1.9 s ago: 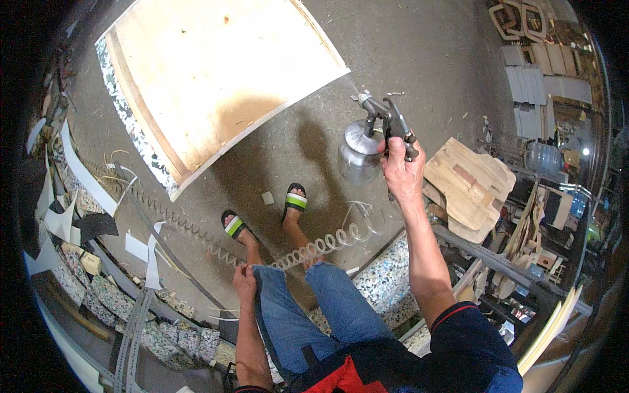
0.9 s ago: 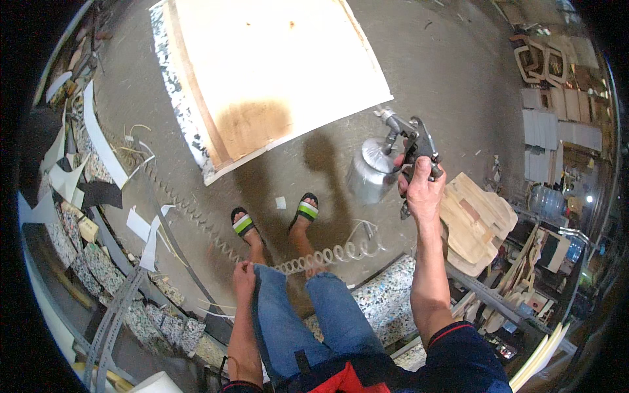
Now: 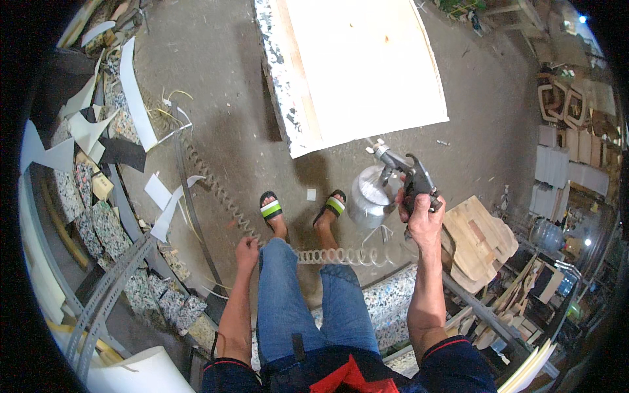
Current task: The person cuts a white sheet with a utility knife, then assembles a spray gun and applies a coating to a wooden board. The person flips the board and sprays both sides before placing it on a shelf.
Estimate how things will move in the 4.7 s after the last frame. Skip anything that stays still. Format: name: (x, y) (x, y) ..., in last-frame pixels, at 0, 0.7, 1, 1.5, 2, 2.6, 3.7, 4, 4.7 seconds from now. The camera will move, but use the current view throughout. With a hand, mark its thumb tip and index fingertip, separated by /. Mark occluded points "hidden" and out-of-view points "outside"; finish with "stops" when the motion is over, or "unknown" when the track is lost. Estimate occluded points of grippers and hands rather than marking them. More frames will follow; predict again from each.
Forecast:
metal spray gun with canister: (387, 185) (464, 153) (485, 134) (483, 96) (486, 78) (465, 32) (489, 73) (478, 87) (424, 77)
left hand: (255, 240)/(253, 240) (245, 231)/(242, 233) (283, 239)/(278, 241) (328, 236)/(318, 238) (342, 237)/(334, 239) (345, 241)/(337, 244) (325, 234)/(319, 236) (297, 236)/(292, 236) (238, 232)/(237, 233)
right hand: (419, 190)/(403, 179) (484, 163)/(468, 163) (501, 144)/(484, 132) (494, 105)/(481, 95) (497, 82)/(485, 82) (473, 22)/(466, 32) (508, 64)/(494, 78) (502, 72)/(488, 90) (462, 62)/(439, 68)

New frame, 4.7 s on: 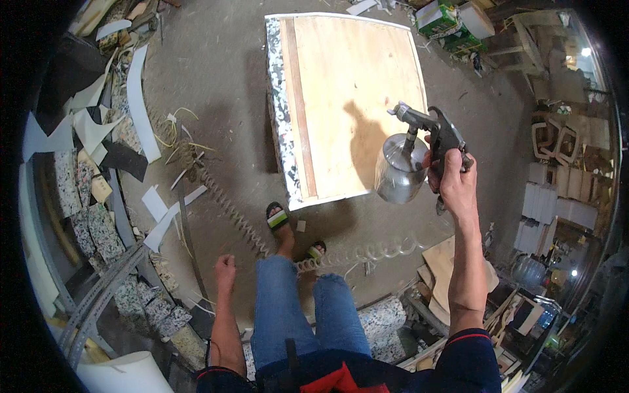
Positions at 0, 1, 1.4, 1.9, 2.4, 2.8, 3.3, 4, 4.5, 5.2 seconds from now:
metal spray gun with canister: (413, 154) (418, 254) (403, 242) (415, 232) (374, 251) (321, 272) (258, 242) (231, 184) (236, 128) (179, 11)
left hand: (231, 257)/(230, 257) (209, 279)/(208, 279) (182, 252)/(181, 255) (169, 223)/(168, 225) (176, 244)/(176, 244) (175, 247)/(174, 246) (149, 209)/(148, 209) (140, 190)/(141, 193) (138, 183)/(139, 186) (142, 190)/(143, 194)
right hand: (448, 146)/(428, 144) (442, 242)/(422, 241) (431, 239)/(413, 242) (435, 225)/(424, 230) (392, 250)/(382, 254) (335, 284)/(335, 266) (266, 250)/(265, 252) (248, 207)/(242, 209) (245, 143)/(247, 152) (205, 34)/(213, 26)

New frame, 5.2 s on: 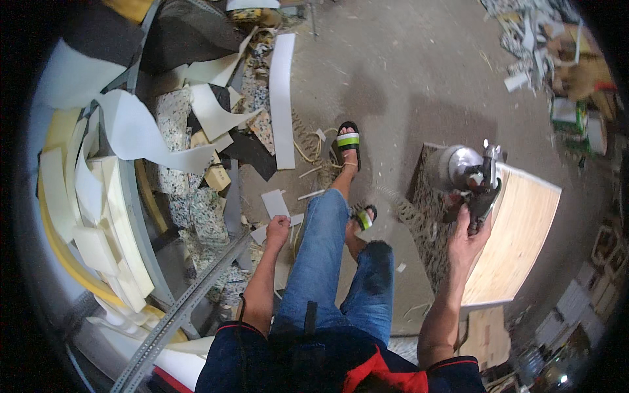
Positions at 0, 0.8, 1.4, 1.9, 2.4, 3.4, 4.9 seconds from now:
metal spray gun with canister: (467, 175) (342, 10) (336, 11) stops
long white foam strip: (281, 101) (281, 101) (291, 78) (296, 95) (173, 134) hidden hidden
left hand: (288, 219)/(284, 219) (274, 102)/(265, 105) (297, 95)/(286, 97) (284, 108)/(282, 112) (168, 117)/(157, 109) (312, 165)/(307, 171) (376, 256)/(373, 245)
right hand: (468, 203)/(473, 189) (349, 12)/(355, 14) (354, 11)/(363, 15) (416, 82)/(418, 82) (400, 75)/(407, 81) (477, 77)/(480, 82) (510, 57)/(501, 62)

